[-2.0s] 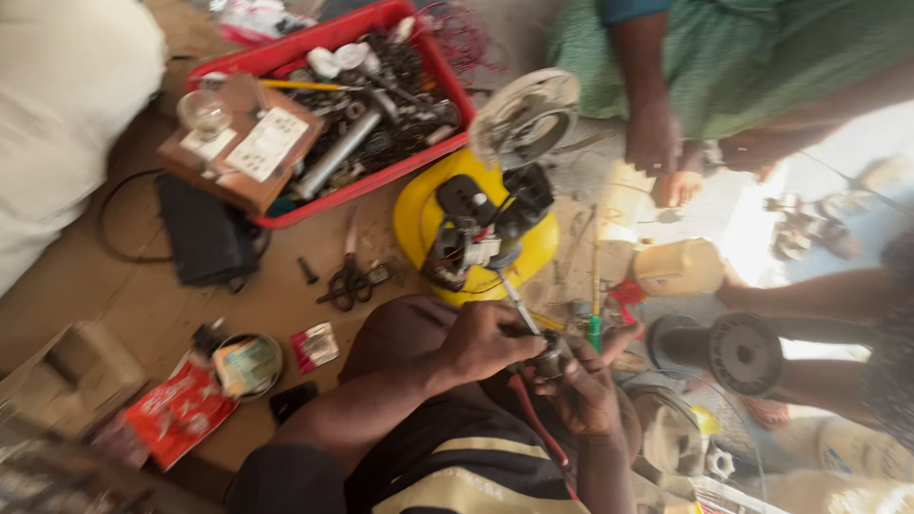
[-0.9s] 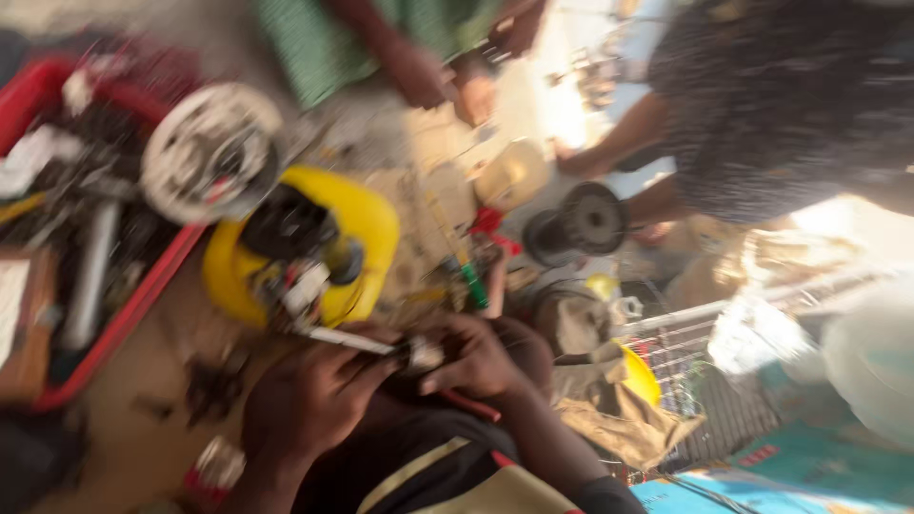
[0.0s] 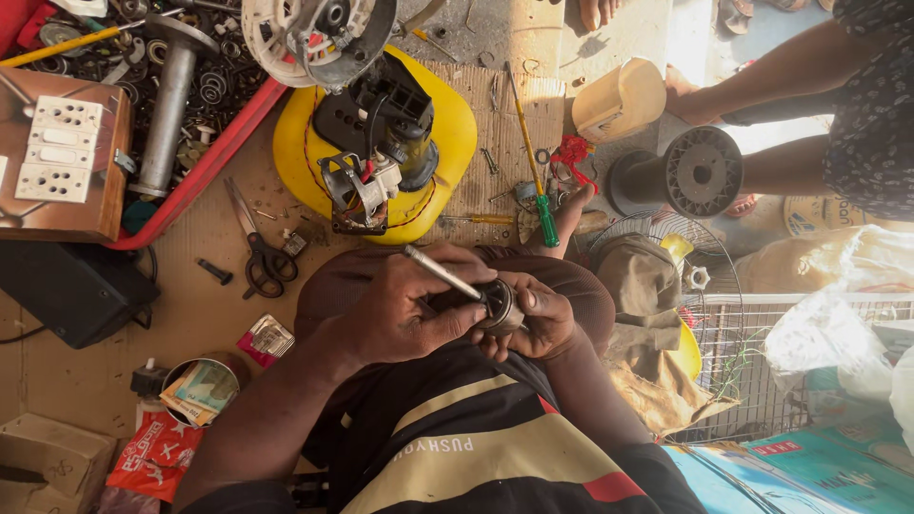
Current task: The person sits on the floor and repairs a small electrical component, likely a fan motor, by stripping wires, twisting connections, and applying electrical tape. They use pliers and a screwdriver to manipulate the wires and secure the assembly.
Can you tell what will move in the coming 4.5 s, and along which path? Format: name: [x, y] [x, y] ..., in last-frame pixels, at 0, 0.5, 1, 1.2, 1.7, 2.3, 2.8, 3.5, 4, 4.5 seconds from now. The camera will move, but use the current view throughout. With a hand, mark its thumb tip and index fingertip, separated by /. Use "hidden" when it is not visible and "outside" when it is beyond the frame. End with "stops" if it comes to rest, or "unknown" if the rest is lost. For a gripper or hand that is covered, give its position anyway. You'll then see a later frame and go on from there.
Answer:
metal motor rotor with shaft: [496, 304] [467, 287] [453, 285] [442, 278] [446, 277] [424, 254] [445, 294] [410, 310] [391, 296] [398, 296]
left hand: [475, 314]/[488, 274] [446, 286]/[451, 263] [423, 277]/[424, 263] [415, 268]/[417, 257] [413, 272]/[418, 259] [439, 256]/[434, 239] [439, 325]/[447, 278] [385, 322]/[395, 268] [395, 294]/[408, 272] [414, 264]/[412, 271]
right hand: [532, 292]/[473, 292] [491, 283]/[445, 263] [486, 277]/[446, 268] [456, 296]/[445, 259] [452, 310]/[452, 260] [439, 288]/[445, 245] [503, 278]/[479, 248] [442, 335]/[434, 323] [423, 315]/[415, 323] [412, 318]/[412, 331]

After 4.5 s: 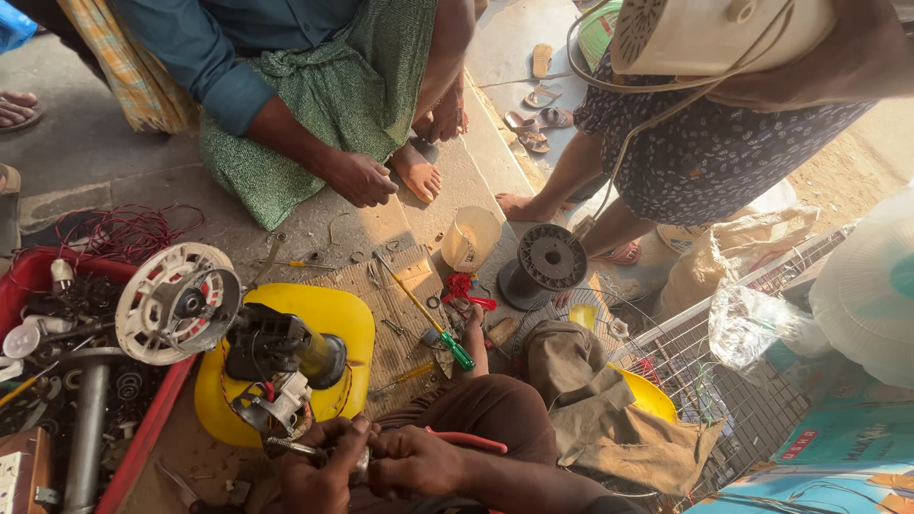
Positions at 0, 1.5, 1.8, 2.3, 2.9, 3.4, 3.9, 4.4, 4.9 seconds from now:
metal motor rotor with shaft: [354, 461] [361, 421] [363, 418] [358, 425] [226, 455] [251, 443] [278, 451] [275, 468] [253, 468]
small yellow-handled screwdriver: [410, 373] [410, 373] [410, 373] [410, 373] [410, 373] [391, 330] [384, 343] [372, 365] [351, 403]
left hand: [358, 425]/[359, 432] [348, 382]/[367, 396] [345, 390]/[361, 383] [346, 381]/[355, 389] [198, 421]/[209, 424] [287, 437]/[250, 420] [333, 439]/[279, 414] [322, 465]/[246, 402] [265, 475]/[273, 433]
right hand: [372, 475]/[378, 488] [393, 418]/[386, 446] [391, 408]/[380, 442] [370, 430]/[366, 438] [422, 346]/[415, 343] [405, 338]/[424, 343] [421, 355]/[423, 346] [399, 361]/[380, 340] [373, 411]/[351, 397]

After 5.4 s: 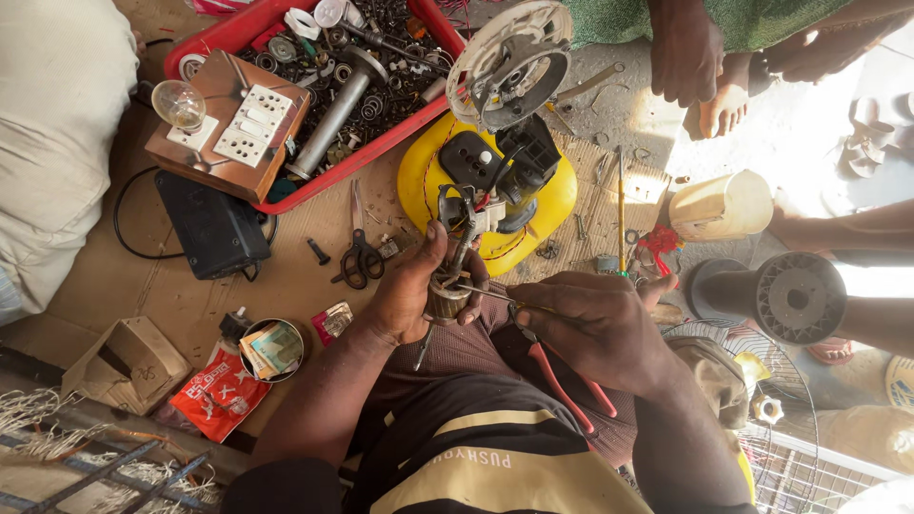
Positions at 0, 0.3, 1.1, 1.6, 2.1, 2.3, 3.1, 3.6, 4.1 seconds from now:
metal motor rotor with shaft: [447, 296] [453, 297] [458, 292] [456, 271] [491, 286] [500, 292] [471, 289] [471, 296] [465, 289]
small yellow-handled screwdriver: [500, 297] [496, 298] [504, 295] hidden hidden hidden [586, 279] hidden hidden
left hand: [430, 225]/[477, 275] [446, 229]/[482, 274] [447, 218]/[499, 258] [433, 207]/[492, 237] [505, 321]/[492, 228] [512, 319]/[502, 222] [490, 317]/[480, 268] [490, 324]/[481, 274] [497, 317]/[485, 272]
right hand: [527, 317]/[517, 295] [526, 320]/[510, 299] [530, 318]/[513, 296] [562, 297]/[555, 278] [561, 270]/[557, 268] [532, 278]/[518, 269] [619, 252]/[619, 248] [538, 270]/[540, 264] [575, 288]/[582, 287]

